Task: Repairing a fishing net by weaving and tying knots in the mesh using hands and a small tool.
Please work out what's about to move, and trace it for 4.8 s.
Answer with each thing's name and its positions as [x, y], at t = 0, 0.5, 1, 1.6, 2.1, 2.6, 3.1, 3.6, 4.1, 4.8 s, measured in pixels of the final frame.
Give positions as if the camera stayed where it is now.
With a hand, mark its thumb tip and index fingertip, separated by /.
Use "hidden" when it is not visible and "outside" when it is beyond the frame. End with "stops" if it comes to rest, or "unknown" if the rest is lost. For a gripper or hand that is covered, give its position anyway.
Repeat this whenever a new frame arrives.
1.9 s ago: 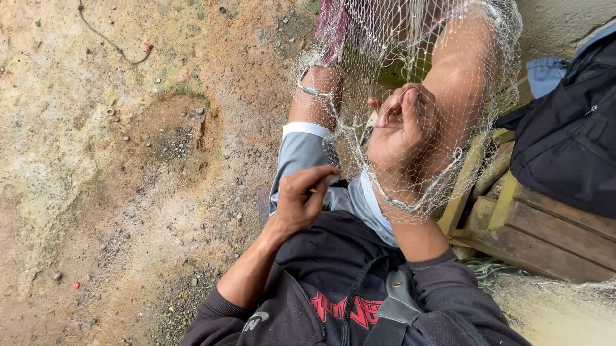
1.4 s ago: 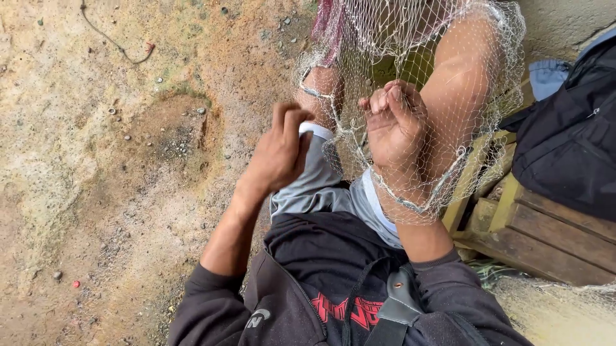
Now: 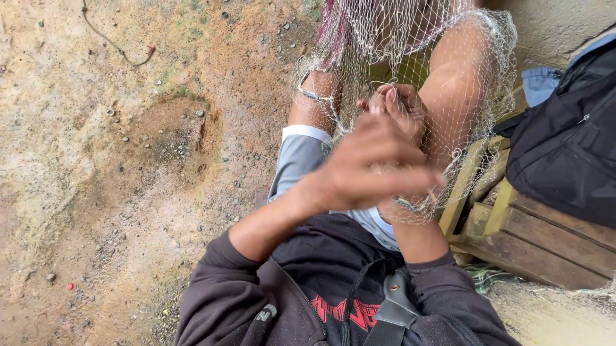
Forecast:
white fishing net: [412, 101] [412, 105] [417, 104] [420, 101] [417, 101] [417, 106] [417, 106] [414, 104] [410, 100] [402, 93]
thin netting needle with white twine: [332, 72] [310, 58] [332, 64] [357, 74] [320, 130] [323, 154] [305, 139] [294, 139] [271, 138] [314, 154]
left hand: [430, 176]/[440, 173] [356, 83]/[360, 79] [366, 85]/[369, 88] [395, 126]/[395, 122] [306, 164]/[344, 156] [287, 255]/[335, 213] [346, 130]/[357, 124] [307, 119]/[322, 105] [297, 134]/[313, 122] [336, 166]/[332, 124]
right hand: [387, 101]/[389, 93] [388, 97]/[385, 95] [392, 97]/[392, 94] [355, 77]/[353, 84] [380, 89]/[373, 81] [380, 97]/[367, 87] [378, 99]/[370, 93] [383, 99]/[377, 97] [385, 100]/[378, 95] [423, 94]/[380, 55]

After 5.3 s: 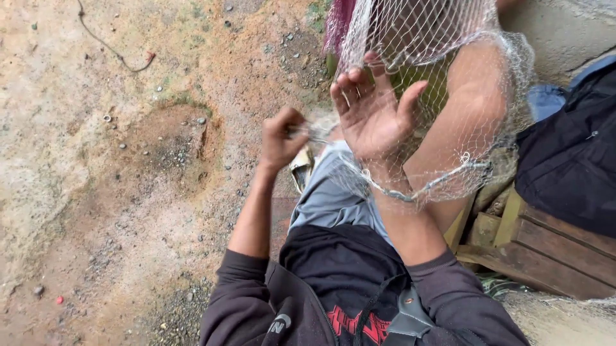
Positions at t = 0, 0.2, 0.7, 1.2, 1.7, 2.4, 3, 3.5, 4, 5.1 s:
white fishing net: [424, 104] [425, 104] [457, 117] [448, 115] [449, 118] [443, 111] [444, 110] [444, 108] [441, 110] [433, 113]
thin netting needle with white twine: hidden hidden hidden hidden hidden hidden [369, 205] [343, 185] hidden [306, 155]
left hand: [307, 129]/[302, 129] [277, 153]/[274, 159] [348, 184]/[347, 178] [296, 129]/[307, 112] [419, 89]/[417, 55] [395, 254]/[417, 255] [396, 195]/[407, 184] [370, 166]/[375, 159] [326, 151]/[336, 144] [327, 145]/[336, 132]
right hand: [426, 82]/[368, 56] [404, 83]/[363, 69] [432, 100]/[418, 84] [404, 123]/[409, 81] [403, 118]/[401, 111] [408, 116]/[407, 116] [430, 90]/[424, 85] [453, 77]/[444, 69] [420, 100]/[415, 97] [402, 104]/[400, 106]

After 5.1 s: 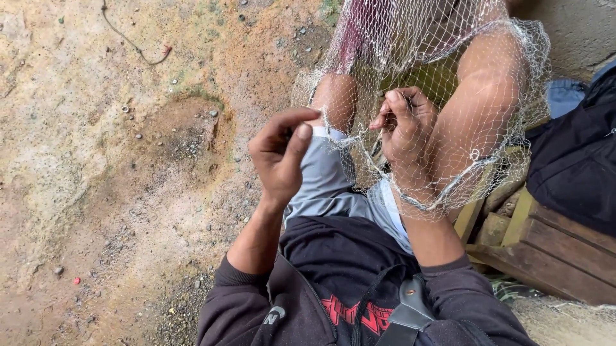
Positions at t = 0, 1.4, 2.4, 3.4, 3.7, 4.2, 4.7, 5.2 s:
white fishing net: [424, 101] [436, 100] [432, 104] [430, 105] [433, 108] [431, 108] [434, 106] [435, 104]
thin netting needle with white twine: [287, 135] [338, 187] [371, 100] [430, 86] [383, 88] [364, 72] [387, 102] [327, 156]
left hand: [308, 125]/[317, 113] [358, 170]/[368, 163] [373, 109]/[378, 100] [469, 97]/[476, 98] [413, 110]/[439, 92] [394, 97]/[385, 91] [405, 132]/[429, 113] [352, 165]/[370, 149]
right hand: [393, 92]/[391, 94] [401, 101]/[397, 98] [406, 104]/[402, 103] [397, 100]/[393, 98] [405, 98]/[402, 96] [411, 99]/[406, 95] [410, 94]/[405, 90] [403, 94]/[398, 90]

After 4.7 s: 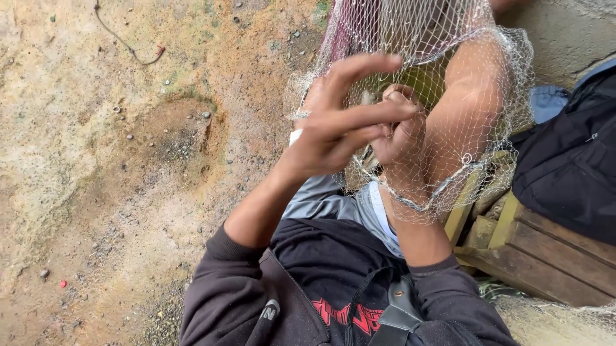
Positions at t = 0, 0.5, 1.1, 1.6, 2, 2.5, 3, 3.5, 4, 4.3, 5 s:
thin netting needle with white twine: [366, 102] [311, 155] [336, 124] [356, 98] [352, 105] [375, 80] [335, 78] [334, 89] [307, 101] hidden hidden
left hand: [383, 131]/[407, 113] [336, 165]/[354, 149] [334, 157]/[349, 148] [359, 102]/[367, 98] [361, 106]/[366, 100] [401, 97]/[404, 78] [393, 105]/[404, 99] [380, 119]/[374, 109] [285, 92]/[311, 89] [319, 157]/[328, 134] [340, 193]/[357, 181]
right hand: [395, 96]/[390, 91] [388, 96]/[383, 91] [377, 104]/[372, 101] [380, 105]/[377, 103] [381, 104]/[377, 103] [385, 102]/[384, 99] [390, 99]/[387, 93] [393, 98]/[388, 95] [385, 99]/[382, 97] [386, 97]/[383, 93] [380, 103]/[376, 101]

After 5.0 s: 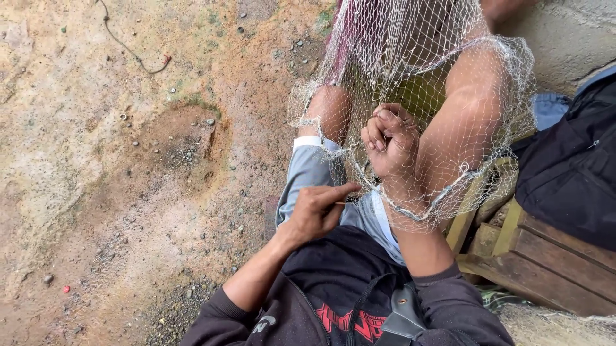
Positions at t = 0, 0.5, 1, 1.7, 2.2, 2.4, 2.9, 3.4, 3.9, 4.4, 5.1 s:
thin netting needle with white twine: hidden hidden hidden hidden hidden [329, 178] [329, 101] [324, 147] hidden hidden [327, 96]
left hand: [342, 200]/[359, 188] [332, 203]/[347, 204] [335, 187]/[349, 184] [345, 176]/[355, 175] [346, 178]/[357, 177] [338, 176]/[346, 168] [358, 111]/[359, 100] [351, 153]/[360, 141] [367, 190]/[377, 174] [337, 137]/[346, 130] [365, 94]/[364, 83]
right hand: [381, 113]/[377, 110] [383, 118]/[381, 110] [382, 112]/[375, 110] [383, 107]/[379, 106] [382, 105]/[377, 99] [395, 104]/[386, 92] [390, 111]/[383, 102] [399, 119]/[391, 113] [399, 117]/[391, 104] [399, 120]/[397, 117] [394, 127]/[388, 125]

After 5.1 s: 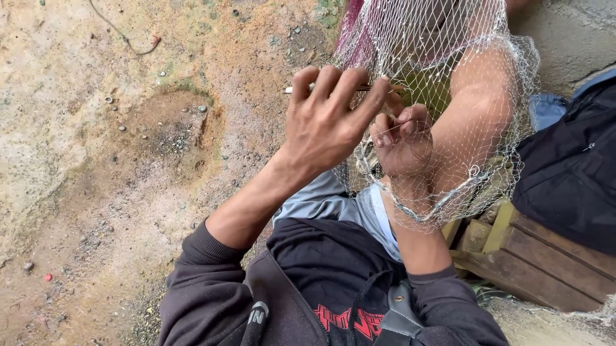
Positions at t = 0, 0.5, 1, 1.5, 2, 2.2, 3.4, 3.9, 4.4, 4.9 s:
thin netting needle with white twine: [339, 88] [354, 48] [406, 190] [312, 241] [347, 201] [358, 189] [335, 193] [334, 193] [342, 205] [335, 201]
left hand: [378, 88]/[380, 76] [401, 114]/[387, 94] [437, 261]/[447, 264] [302, 285]/[338, 252] [355, 167]/[371, 141] [387, 177]/[410, 153] [360, 177]/[367, 154] [362, 179]/[366, 154] [373, 183]/[381, 160] [363, 178]/[371, 159]
right hand: [405, 124]/[399, 121] [400, 122]/[397, 118] [406, 119]/[407, 116] [405, 116]/[404, 114] [406, 122]/[403, 120] [411, 124]/[406, 121] [396, 110]/[395, 107] [397, 108]/[398, 107] [430, 113]/[426, 106] [424, 113]/[421, 110]

